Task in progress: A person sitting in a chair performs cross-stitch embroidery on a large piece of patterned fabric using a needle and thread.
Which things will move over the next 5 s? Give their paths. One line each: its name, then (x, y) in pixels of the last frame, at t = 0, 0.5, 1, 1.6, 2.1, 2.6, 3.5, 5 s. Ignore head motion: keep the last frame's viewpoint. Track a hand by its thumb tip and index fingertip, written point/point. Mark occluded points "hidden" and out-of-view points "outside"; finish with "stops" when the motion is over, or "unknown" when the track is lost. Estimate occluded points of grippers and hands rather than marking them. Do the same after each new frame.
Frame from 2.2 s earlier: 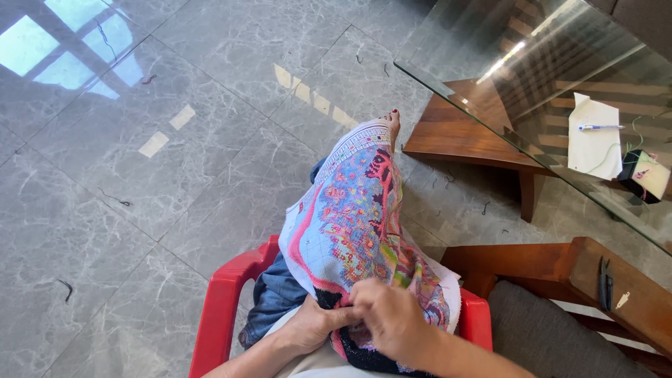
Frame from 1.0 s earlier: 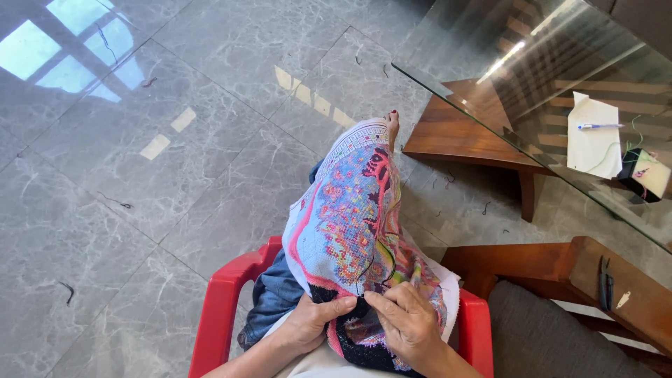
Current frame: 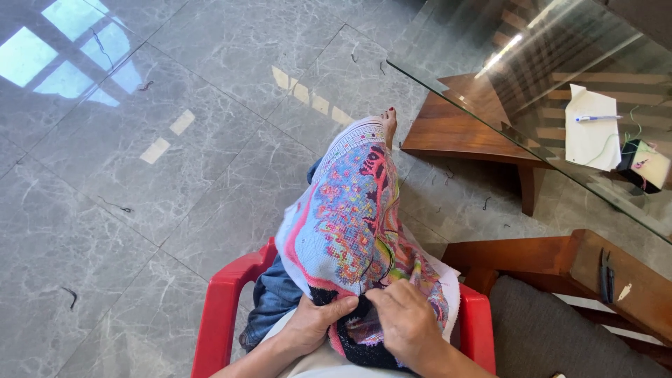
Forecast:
left hand: (356, 300)/(356, 274) (355, 301)/(357, 275) (358, 302)/(356, 278) (356, 300)/(362, 275) (359, 307)/(363, 277) (367, 315)/(368, 278) (360, 305)/(362, 270) (365, 310)/(359, 278)
right hand: (377, 298)/(370, 290) (375, 301)/(371, 289) (375, 298)/(368, 293) (370, 295)/(365, 292) (372, 299)/(369, 286) (364, 308)/(360, 301) (580, 359)/(556, 342) (377, 302)/(370, 294)

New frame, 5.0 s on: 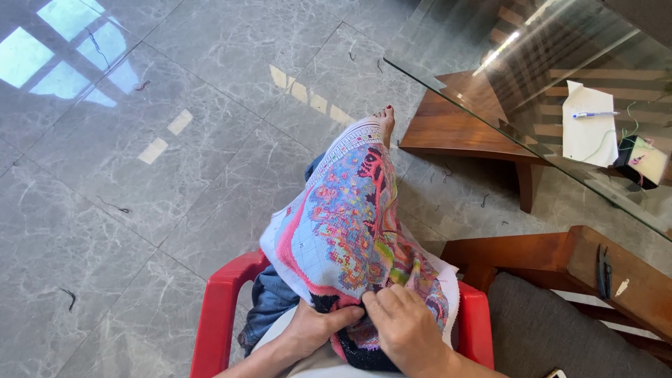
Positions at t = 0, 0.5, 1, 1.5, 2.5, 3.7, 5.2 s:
left hand: (361, 308)/(355, 277) (355, 301)/(360, 279) (357, 301)/(363, 281) (366, 314)/(365, 284) (353, 301)/(358, 274) (358, 302)/(355, 279) (366, 316)/(369, 284)
right hand: (374, 300)/(366, 293) (371, 295)/(365, 293) (377, 293)/(374, 294) (358, 308)/(353, 301) (387, 307)/(375, 299) (371, 304)/(363, 292) (372, 304)/(373, 296)

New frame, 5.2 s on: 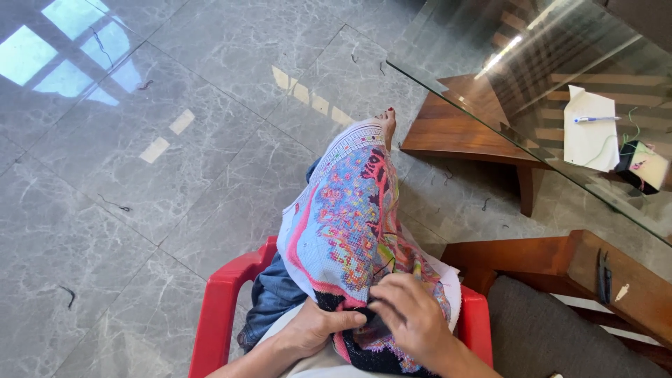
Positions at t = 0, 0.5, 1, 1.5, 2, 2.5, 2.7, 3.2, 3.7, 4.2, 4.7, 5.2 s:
left hand: (365, 316)/(369, 284) (360, 311)/(362, 280) (358, 308)/(355, 271) (361, 311)/(360, 279) (361, 312)/(357, 280) (361, 313)/(356, 279) (361, 313)/(357, 281) (361, 312)/(356, 284) (354, 303)/(360, 289) (355, 302)/(362, 287) (362, 316)/(366, 283) (360, 315)/(363, 279)
right hand: (372, 304)/(373, 296) (422, 371)/(414, 372) unknown

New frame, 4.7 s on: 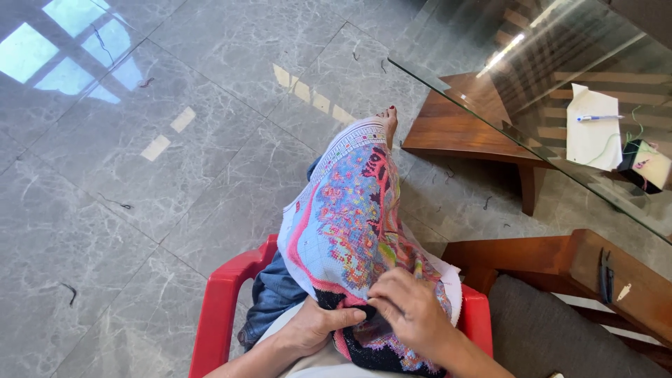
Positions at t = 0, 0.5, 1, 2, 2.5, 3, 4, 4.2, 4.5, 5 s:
left hand: (365, 314)/(369, 281) (362, 312)/(366, 277) (358, 306)/(358, 275) stops
right hand: (370, 299)/(370, 299) (384, 286)/(373, 285) (541, 197)/(537, 204) (377, 299)/(368, 291) (379, 300)/(368, 291) (374, 301)/(372, 291) (374, 301)/(374, 295) (377, 306)/(378, 297) (379, 304)/(374, 292) (381, 301)/(371, 292)

